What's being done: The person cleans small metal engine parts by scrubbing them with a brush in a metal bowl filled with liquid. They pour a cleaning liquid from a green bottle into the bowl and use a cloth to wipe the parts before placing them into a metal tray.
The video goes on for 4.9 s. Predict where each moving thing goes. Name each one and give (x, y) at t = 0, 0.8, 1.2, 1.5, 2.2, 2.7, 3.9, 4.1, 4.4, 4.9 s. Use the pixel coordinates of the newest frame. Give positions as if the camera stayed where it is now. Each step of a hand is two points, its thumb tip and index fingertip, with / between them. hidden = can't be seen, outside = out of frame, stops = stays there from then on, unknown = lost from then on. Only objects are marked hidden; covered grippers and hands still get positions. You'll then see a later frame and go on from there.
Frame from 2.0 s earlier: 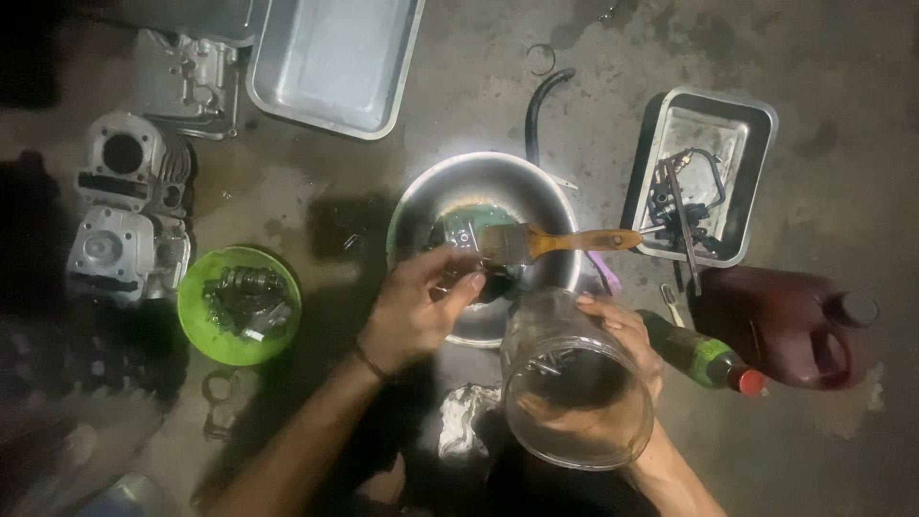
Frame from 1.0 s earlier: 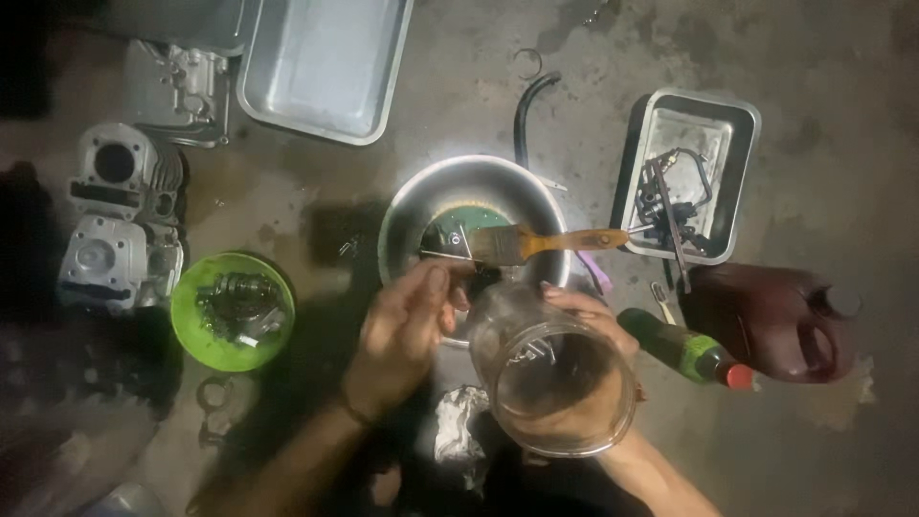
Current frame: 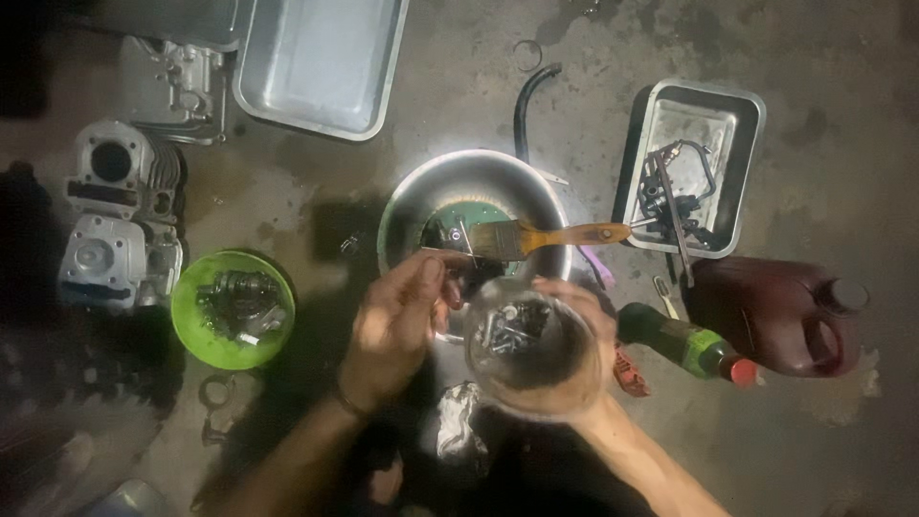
clear plastic jar of bolts: (528, 348) (534, 350) (531, 350) (507, 332) (286, 208) (278, 207) stops
wooden-handled paintbrush: (547, 237) (547, 237) (547, 237) (547, 237) (551, 243) (527, 263) (535, 262) (512, 294) (511, 287) (518, 288)
left hand: (433, 264)/(469, 265) (443, 283)/(474, 278) (473, 303)/(491, 301) (477, 319)/(474, 295) (253, 217)/(238, 205) (464, 295)/(471, 278) (465, 267)/(462, 245) (468, 257)/(461, 245) (452, 238)/(463, 245) (440, 233)/(464, 248)
right hand: (503, 369)/(555, 318) (523, 316)/(544, 306) (542, 319)/(545, 304) (484, 384)/(527, 286) (550, 238)/(568, 226) (527, 292)/(524, 263) (519, 289)/(523, 257) (482, 311)/(489, 295) (475, 283)/(492, 266) (486, 276)/(502, 253)

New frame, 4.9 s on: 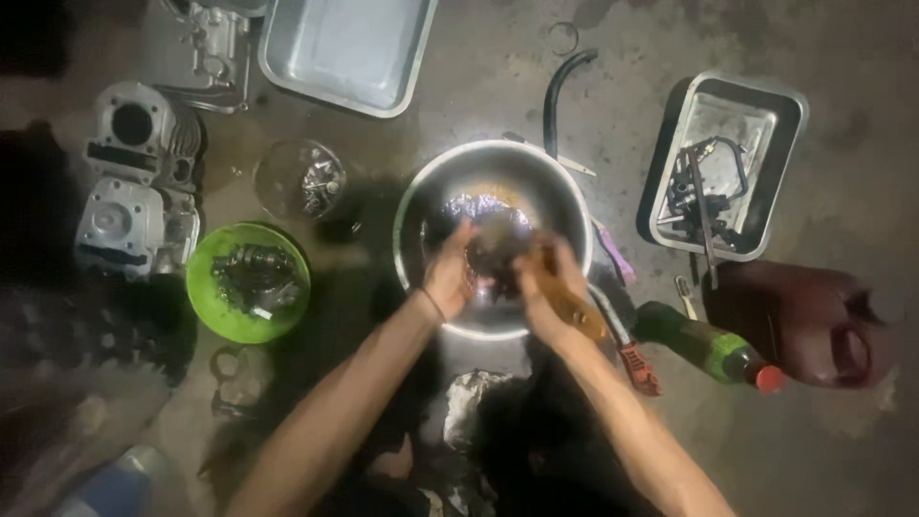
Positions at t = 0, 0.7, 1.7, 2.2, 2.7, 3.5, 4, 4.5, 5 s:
wooden-handled paintbrush: (540, 277) (506, 300) (550, 273) (544, 286) (533, 289) (524, 301) (533, 301) (546, 285) (506, 313)
small round metal gear: (485, 258) (472, 235) (476, 246) (472, 248) (476, 254) (472, 262) (462, 260) (464, 255) (480, 254)
left hand: (463, 217)/(484, 234) (453, 202)/(483, 210) (471, 227)/(478, 221) (461, 214)/(487, 218) (463, 217)/(483, 226) (465, 216)/(482, 240) (469, 215)/(501, 229) (464, 221)/(490, 223) (459, 221)/(477, 231)
right hand: (508, 263)/(525, 240) (478, 306)/(491, 298) (509, 280)/(516, 247) (508, 267)/(524, 244) (506, 279)/(512, 269) (485, 280)/(496, 244) (495, 299)/(496, 285) (497, 295)/(503, 272) (499, 268)/(482, 274)

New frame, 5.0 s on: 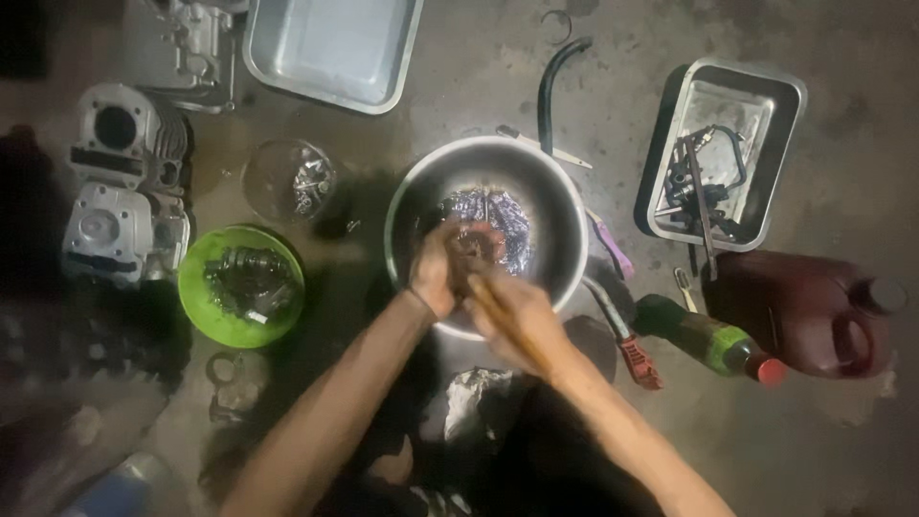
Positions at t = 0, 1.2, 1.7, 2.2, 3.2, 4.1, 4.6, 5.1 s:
wooden-handled paintbrush: (498, 313) (567, 237) (578, 265) stops
small round metal gear: (472, 251) (455, 246) (469, 245) (484, 247) (492, 242) (493, 237) (499, 244) (499, 236)
red-handled wire brush: (622, 332) hidden (612, 331) (626, 372) (534, 261) (530, 283) (539, 272) (526, 280)
left hand: (450, 218)/(470, 227) (444, 214)/(462, 216) (453, 211)/(490, 216) (449, 192)/(506, 207) (438, 200)/(502, 201) (467, 198)/(498, 200) (438, 204)/(501, 213) (433, 198)/(497, 200)
right hand: (491, 266)/(474, 272) (549, 249)/(580, 237) (630, 367)/(636, 348) (621, 407)/(611, 402) (519, 296)/(530, 303) (523, 310)/(533, 322) (526, 305)/(531, 320) (511, 308)/(527, 319)

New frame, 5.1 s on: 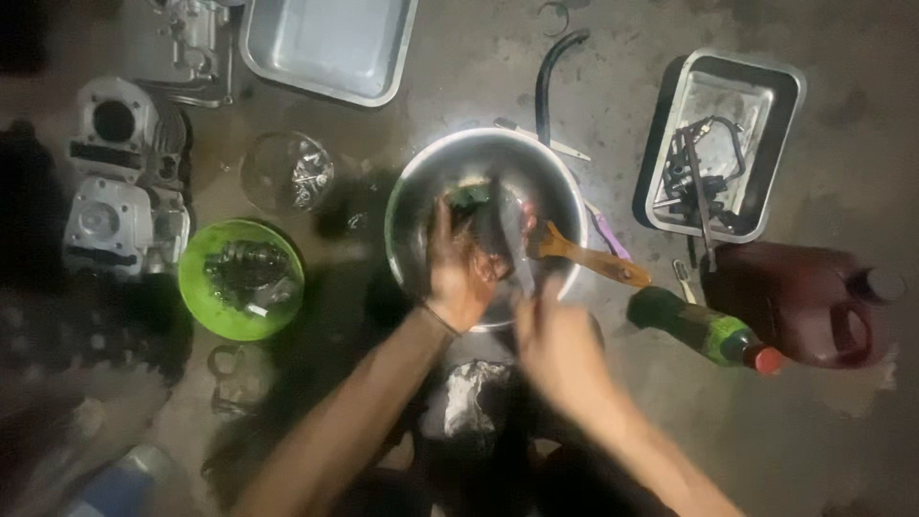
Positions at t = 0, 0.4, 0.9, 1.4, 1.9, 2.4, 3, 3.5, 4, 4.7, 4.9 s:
small round metal gear: (495, 228) (504, 220) (500, 223) (491, 233) (495, 227) (475, 225) (493, 239) (489, 224) (482, 230) (474, 237) (463, 237)
red-handled wire brush: (523, 273) (532, 261) (501, 302) (535, 278) (559, 259) (496, 297) (527, 263) (495, 306) (504, 293) (666, 350) (606, 397)
left hand: (430, 190)/(494, 193) (449, 203)/(478, 225) (436, 200)/(497, 204) (465, 219)/(496, 225) (469, 211)/(486, 209) (432, 191)/(479, 189) (432, 201)/(467, 195) (433, 195)/(494, 194) (448, 211)/(486, 206) (482, 229)/(479, 215) (499, 237)/(487, 215)
right hand: (507, 300)/(524, 311) (510, 303)/(521, 316) (518, 308)/(530, 320) (532, 297)/(541, 299) (554, 288)/(557, 294) (528, 314)/(532, 315) (524, 301)/(533, 309) (519, 311)/(529, 315) (514, 331)/(522, 339) (648, 380)/(648, 381) (608, 413)/(621, 415)

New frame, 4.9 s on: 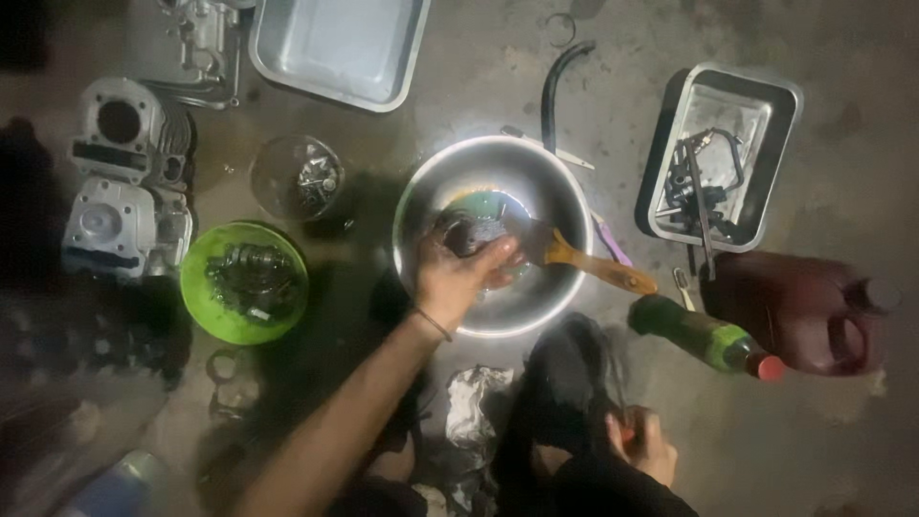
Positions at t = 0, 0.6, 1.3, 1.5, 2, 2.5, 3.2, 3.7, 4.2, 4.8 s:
wooden-handled paintbrush: (580, 260) (580, 260) (560, 267) (548, 242) (559, 279) (539, 288) (571, 263) (540, 282) (564, 268) (536, 270)
small round metal gear: (475, 240) (494, 246) (473, 235) (475, 243) (478, 260) (474, 257) (475, 251) (477, 258) (487, 257) (468, 245)
red-handled wire brush: (622, 402) (628, 336) stops
left hand: (512, 241)/(499, 218) (504, 249)/(498, 225) (437, 194)/(480, 209) (459, 208)/(475, 223) (472, 222)/(474, 232) (460, 211)/(478, 224) (483, 237)/(476, 223) (458, 244)/(465, 244) (457, 241)/(475, 247) (460, 208)/(475, 220)
right hand: (613, 416)/(625, 417) (708, 315)/(669, 329) (545, 272)/(551, 258) (529, 238)/(528, 240) (525, 288)/(535, 268) (499, 285)/(494, 280) (538, 275)/(538, 260) (538, 241)/(537, 229) (515, 256)/(531, 231) (512, 250)/(520, 223)

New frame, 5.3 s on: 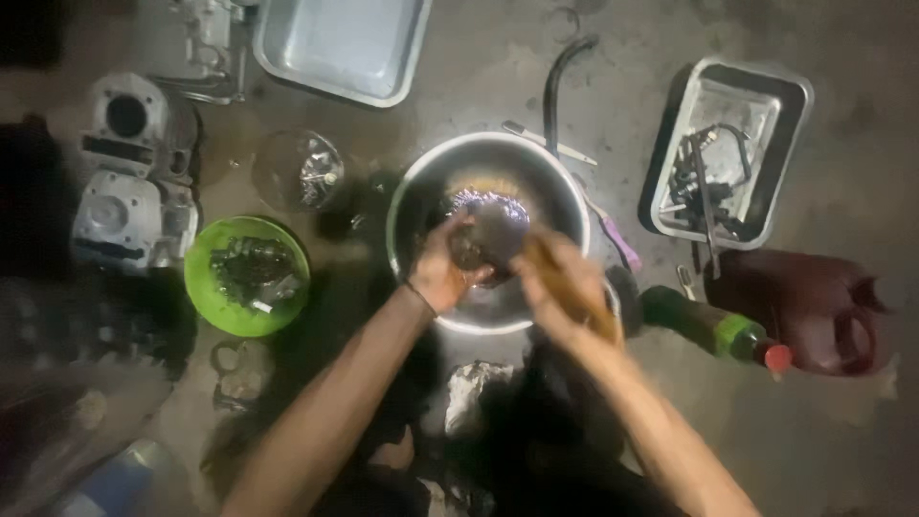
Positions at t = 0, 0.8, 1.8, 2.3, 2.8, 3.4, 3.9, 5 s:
wooden-handled paintbrush: (549, 279) (546, 302) (571, 290) stops
small round metal gear: (471, 246) (482, 258) (458, 251) (480, 247) (504, 252) (485, 250) (489, 247) (506, 254)
green bottle with red cap: (715, 327) (715, 327) (722, 341) (713, 340) (770, 299) (779, 355) (769, 347) (771, 348)
left hand: (463, 206)/(478, 215) (470, 223)/(493, 231) (494, 253)/(478, 242) (459, 228)/(495, 220) (484, 233)/(522, 225) (516, 261)/(518, 246) (464, 244)/(483, 229) (512, 267)/(514, 242)
right hand: (520, 268)/(533, 238) (533, 278)/(545, 253) (663, 331)/(668, 285) (701, 321)/(699, 338) (888, 291)/(861, 267) (859, 376)/(852, 367) (864, 392)/(830, 350) (855, 374)/(851, 357)

